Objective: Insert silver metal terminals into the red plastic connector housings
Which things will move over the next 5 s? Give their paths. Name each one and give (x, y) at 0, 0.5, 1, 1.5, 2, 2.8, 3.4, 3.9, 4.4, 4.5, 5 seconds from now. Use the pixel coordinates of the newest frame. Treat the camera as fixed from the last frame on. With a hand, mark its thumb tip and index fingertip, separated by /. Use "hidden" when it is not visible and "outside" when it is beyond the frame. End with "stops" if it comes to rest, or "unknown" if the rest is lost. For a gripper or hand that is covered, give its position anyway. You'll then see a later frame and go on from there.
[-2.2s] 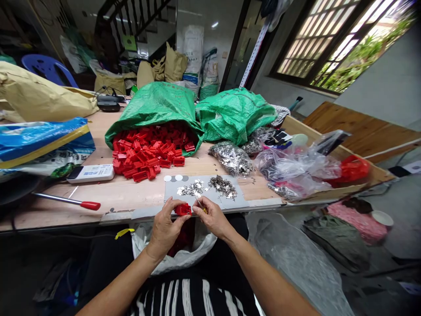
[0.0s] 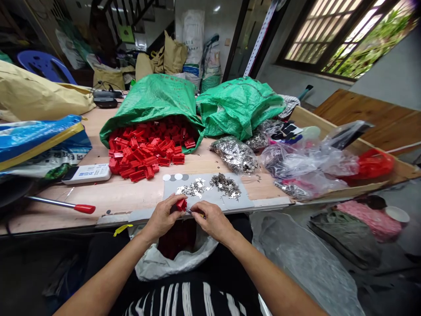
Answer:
red plastic connector housing: (181, 205) (181, 205) (182, 204) (171, 213) (176, 221) hidden hidden hidden hidden hidden hidden
red plastic connector housing: hidden hidden hidden hidden hidden hidden hidden (156, 217) (172, 231) (173, 231) (181, 230)
small yellow-handled screwdriver: (191, 211) (192, 210) (190, 212) (196, 214) (188, 218) (179, 202) hidden hidden hidden hidden hidden
left hand: (184, 210)/(189, 198) (184, 210)/(189, 198) (185, 211)/(188, 200) (179, 213)/(176, 205) (172, 213)/(177, 214) (178, 239)/(177, 229) (170, 242)/(175, 236) (153, 228)/(145, 209) (170, 232)/(169, 222) (169, 231)/(170, 219) (181, 228)/(181, 214)
right hand: (195, 214)/(190, 213) (195, 212)/(191, 215) (192, 213)/(188, 214) (198, 219)/(191, 211) (184, 225)/(177, 214) (181, 205)/(176, 203) (141, 180)/(137, 177) (159, 226)/(154, 222) (216, 195)/(213, 189) (216, 193)/(214, 187) (212, 189)/(211, 186)

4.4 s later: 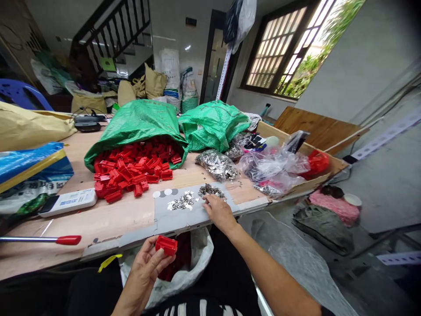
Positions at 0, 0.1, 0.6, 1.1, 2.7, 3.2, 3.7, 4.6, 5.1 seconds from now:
red plastic connector housing: (166, 245) (167, 245) (174, 242) (183, 240) hidden hidden hidden (174, 222) (179, 230)
small yellow-handled screwdriver: hidden hidden hidden (198, 211) hidden hidden hidden (189, 217) (194, 220)
silver metal terminal: hidden hidden hidden (188, 213) (364, 225) (289, 223) (232, 236) (182, 218) (186, 221)
left hand: (165, 245)/(162, 238) (164, 244)/(162, 234) (175, 240)/(173, 227) (183, 225)/(184, 227) unknown
right hand: (205, 204)/(201, 198) (204, 202)/(202, 196) (201, 199)/(199, 197) (194, 213)/(193, 214) (371, 229)/(367, 232) (293, 225)/(291, 228) (234, 232)/(235, 237) (188, 220)/(185, 220) (189, 222)/(185, 223)

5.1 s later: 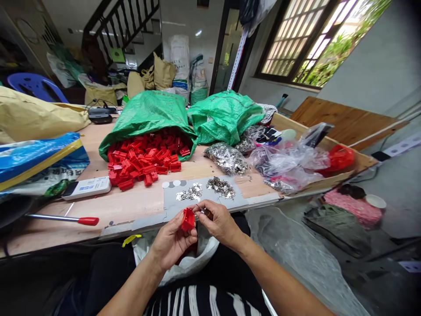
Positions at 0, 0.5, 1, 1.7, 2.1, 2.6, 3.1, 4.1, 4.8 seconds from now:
red plastic connector housing: (188, 219) (188, 220) (187, 222) (188, 227) (185, 223) (186, 225) (183, 224) (186, 235) (187, 238)
silver metal terminal: (195, 212) (192, 209) (195, 213) (192, 217) (193, 216) (190, 217) (188, 216) (192, 219) (192, 220)
left hand: (185, 214)/(192, 210) (184, 215)/(191, 210) (184, 217)/(191, 215) (186, 221)/(192, 220) (184, 222)/(192, 215) (184, 220)/(192, 216) (183, 222)/(188, 220) (189, 220)/(192, 223) (192, 223)/(194, 230)
right hand: (197, 213)/(194, 213) (196, 212)/(195, 213) (199, 218)/(195, 217) (196, 221)/(192, 221) (196, 215)/(195, 217) (195, 216)/(192, 217) (192, 218)/(187, 216) (196, 218)/(195, 219) (197, 222)/(195, 221)

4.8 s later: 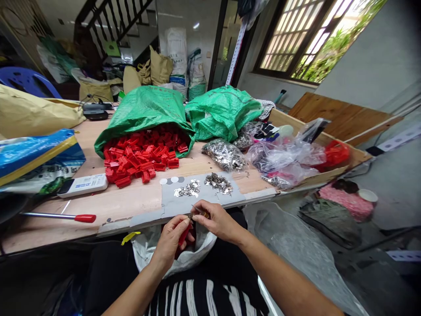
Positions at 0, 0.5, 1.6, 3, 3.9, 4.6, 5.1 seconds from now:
red plastic connector housing: (185, 233) (186, 233) (186, 227) (188, 229) (185, 225) (187, 225) (181, 216)
left hand: (190, 219)/(192, 225) (190, 219)/(192, 224) (183, 215)/(190, 212) (185, 217)/(188, 217) (180, 215)/(184, 214) (182, 215)/(188, 214) (187, 220)/(184, 209)

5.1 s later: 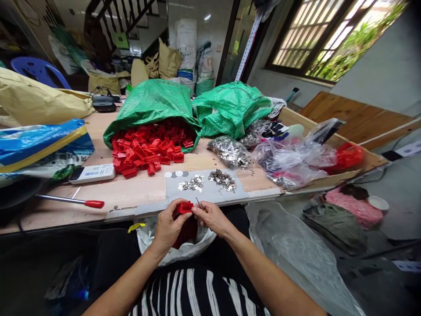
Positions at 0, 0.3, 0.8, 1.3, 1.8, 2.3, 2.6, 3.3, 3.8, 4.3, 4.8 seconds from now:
red plastic connector housing: (185, 208) (180, 200) (181, 199) (180, 199) (181, 199) (181, 199) (179, 199) (177, 206) (177, 209) (181, 209) (181, 207)
small yellow-handled screwdriver: (199, 205) (193, 202) (189, 205) (189, 205) (188, 205) (187, 205) hidden hidden hidden (195, 198) (195, 198)
silver metal terminal: hidden hidden hidden hidden hidden hidden hidden hidden (200, 188) (186, 202) (186, 202)
left hand: (191, 213)/(189, 202) (183, 205)/(186, 193) (184, 204)/(188, 188) (181, 205)/(188, 189) (182, 204)/(188, 187) (182, 205)/(188, 186) (180, 204)/(187, 188) (184, 211)/(180, 200) (184, 213)/(179, 201) (188, 212)/(183, 201) (187, 212)/(183, 201)
right hand: (191, 207)/(195, 214) (195, 206)/(189, 205) (191, 208)/(185, 204) (188, 206)/(183, 206) (191, 206)/(188, 205) (190, 205)/(186, 207) (187, 205)/(183, 204) (204, 191)/(203, 190) (202, 190)/(200, 189) (186, 201)/(187, 202) (186, 202)/(188, 201)

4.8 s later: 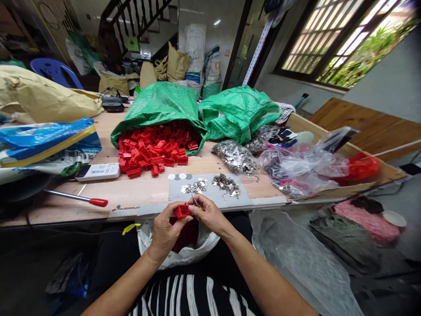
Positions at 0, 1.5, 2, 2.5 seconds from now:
red plastic connector housing: (182, 211) (184, 201) stops
left hand: (189, 216)/(185, 204) (188, 206)/(188, 193) (187, 207)/(190, 194) (187, 207)/(190, 197)
right hand: (188, 206)/(190, 205) (202, 207)/(196, 202) (197, 209)/(193, 207) (196, 208)/(192, 208)

